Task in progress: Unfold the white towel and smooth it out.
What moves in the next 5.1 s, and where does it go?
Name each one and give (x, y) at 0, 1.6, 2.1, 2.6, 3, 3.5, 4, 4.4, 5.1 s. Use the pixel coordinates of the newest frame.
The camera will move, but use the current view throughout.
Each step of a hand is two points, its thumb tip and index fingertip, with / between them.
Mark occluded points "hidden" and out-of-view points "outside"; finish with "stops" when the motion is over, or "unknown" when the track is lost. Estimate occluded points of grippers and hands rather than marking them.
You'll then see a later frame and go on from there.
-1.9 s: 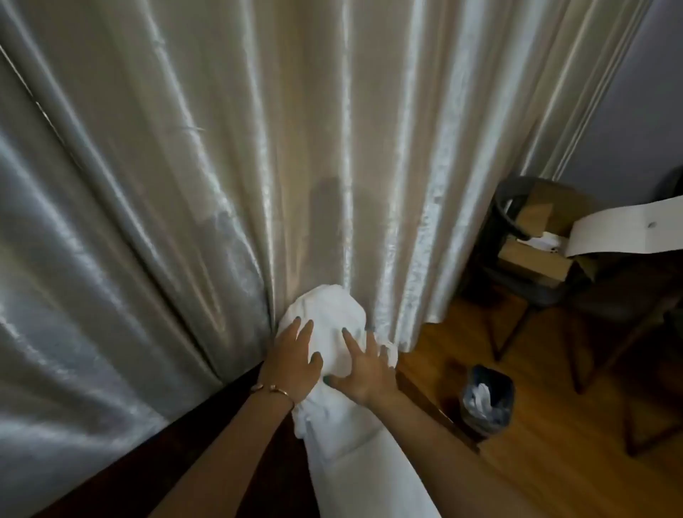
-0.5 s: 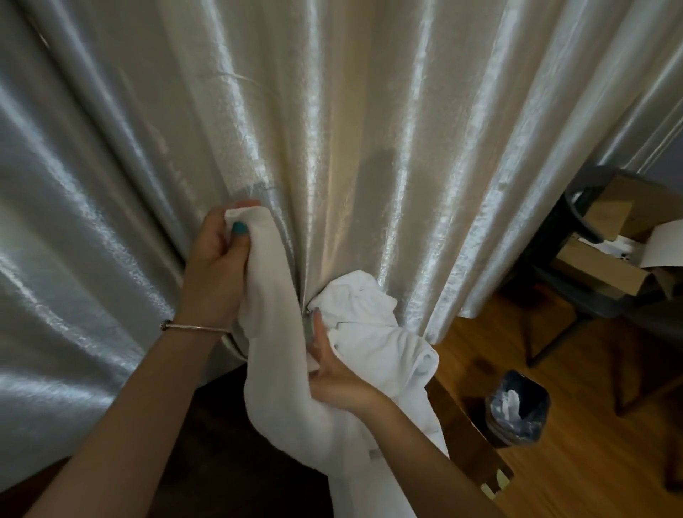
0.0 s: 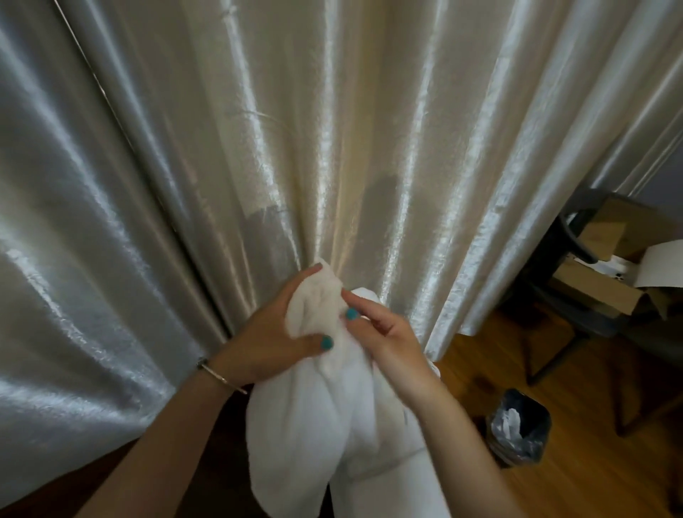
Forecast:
crumpled pile of white towels: (312, 379) hidden (214, 293) hidden hidden outside outside outside outside
white towel with stitched hem: hidden hidden (298, 242) hidden hidden hidden hidden outside outside
right hand: (347, 313)/(338, 295) (323, 337)/(356, 291) (321, 270)/(316, 226) unknown

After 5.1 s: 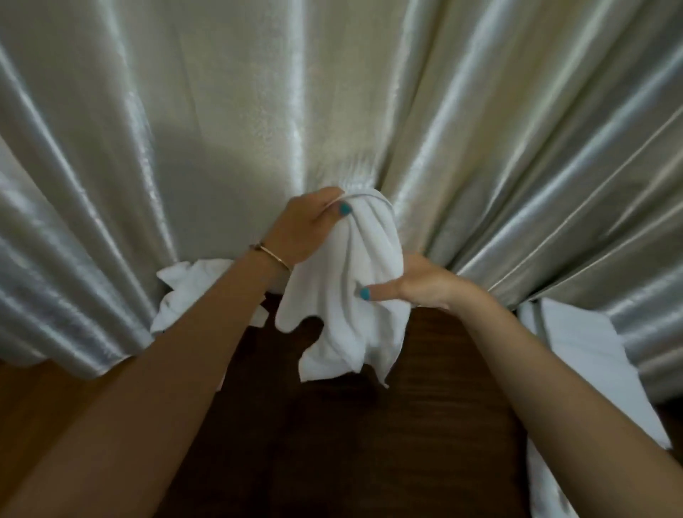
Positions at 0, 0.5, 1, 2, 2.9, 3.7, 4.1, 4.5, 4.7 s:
white towel with stitched hem: (347, 288) (357, 286) (335, 302) (401, 280) (407, 323) (418, 319) (386, 309) (386, 290) (363, 257)
left hand: (347, 200)/(337, 217) (277, 128)/(284, 147) (251, 132)/(247, 146) (381, 190)/(362, 210) (425, 204)/(410, 230) (428, 205)/(430, 225) (409, 167)/(394, 193) (348, 121)/(348, 144) (310, 98)/(308, 124)
right hand: (357, 296)/(357, 274) (382, 287)/(393, 289) (348, 367)/(355, 363) (447, 219)/(434, 216) (439, 212)/(443, 223) (416, 216)/(435, 220) (408, 258)/(436, 255) (413, 264)/(429, 245) (416, 299)/(466, 306)

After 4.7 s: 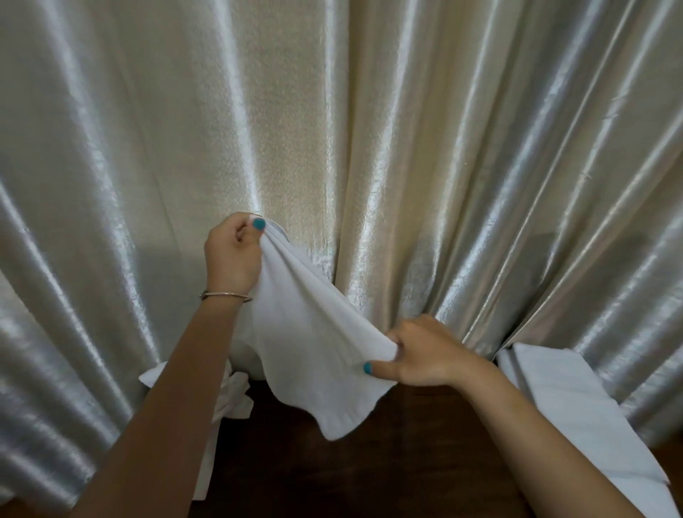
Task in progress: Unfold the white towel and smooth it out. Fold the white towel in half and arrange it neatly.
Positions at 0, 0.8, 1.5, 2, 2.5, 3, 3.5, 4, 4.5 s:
white towel with stitched hem: (312, 336) (328, 339) (342, 324) (361, 348) (379, 370) (359, 360) (351, 360) (343, 337) (365, 345)
left hand: (258, 220)/(256, 241) (208, 248)/(208, 267) (211, 241)/(218, 249) (311, 248)/(307, 281) (347, 259)/(357, 283) (367, 260)/(369, 283) (362, 268)/(364, 289) (344, 252)/(346, 272) (306, 249)/(309, 254)
right hand: (362, 366)/(404, 365) (415, 285)/(425, 283) (459, 243)/(468, 261) (423, 256)/(420, 271) (356, 275)/(353, 262) (379, 281)/(376, 265) (360, 303)/(347, 283) (385, 318)/(393, 292) (406, 263)/(414, 239)

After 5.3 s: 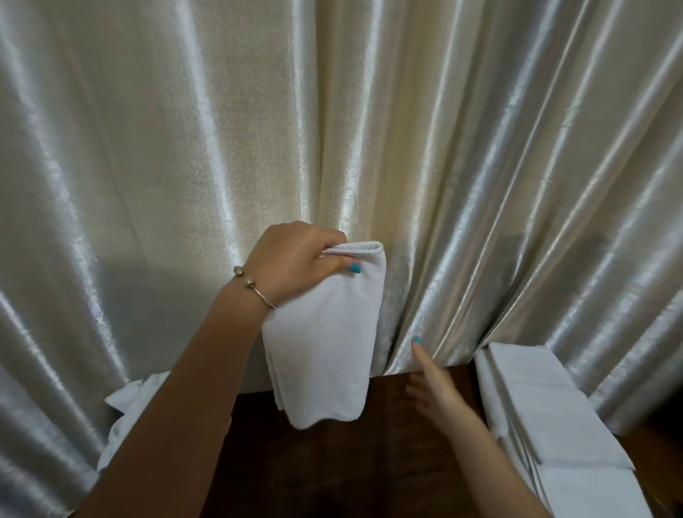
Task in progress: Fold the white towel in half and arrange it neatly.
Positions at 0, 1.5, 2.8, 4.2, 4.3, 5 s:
white towel with stitched hem: (326, 336) (318, 281) (329, 312) (338, 406) (337, 405) (319, 406)
left hand: (358, 258)/(327, 265) (228, 187)/(220, 219) (241, 265)/(233, 291) (334, 404)/(317, 383) (334, 403)/(318, 383) (313, 406)/(306, 386)
right hand: (405, 342)/(407, 362) (412, 291)/(395, 287) (420, 311)/(416, 338) (348, 401)/(356, 379) stops

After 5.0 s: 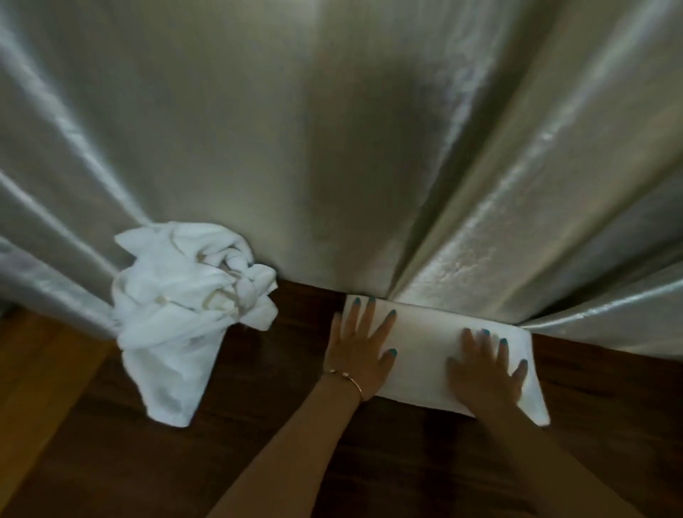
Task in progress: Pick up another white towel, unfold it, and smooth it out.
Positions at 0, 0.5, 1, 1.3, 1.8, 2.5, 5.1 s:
plain white towel: hidden hidden (62, 255) outside outside hidden hidden
left hand: (395, 345)/(391, 308) (97, 283)/(112, 233) (9, 236)/(17, 180) outside outside unknown
right hand: (450, 353)/(468, 325) (133, 246)/(168, 211) (106, 164)/(120, 163) (94, 130)/(52, 97) outside unknown

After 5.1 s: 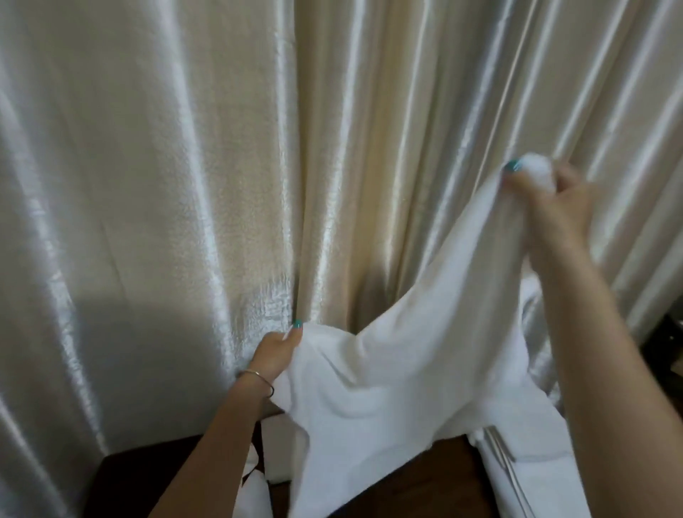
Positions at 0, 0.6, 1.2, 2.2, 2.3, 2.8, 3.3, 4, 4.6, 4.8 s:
plain white towel: (427, 363) (343, 386) (301, 380) (321, 412) (320, 422) (291, 437) (237, 388) (268, 353) (284, 293) (297, 273)
left hand: (303, 323)/(300, 352) (295, 272)/(291, 264) (267, 291)/(275, 310) (306, 320)/(331, 309) (307, 317)/(328, 305) (280, 310)/(284, 304) (204, 194)/(209, 197) (161, 193)/(170, 202) (144, 179)/(155, 193) (126, 157)/(143, 180)
right hand: (511, 166)/(517, 168) (378, 280)/(364, 251) (322, 318)/(340, 317) (309, 316)/(323, 313) (307, 310)/(322, 303) (275, 297)/(302, 308) (270, 380)/(279, 368) (364, 352)/(376, 345) (388, 237)/(393, 241) (403, 195)/(415, 202)

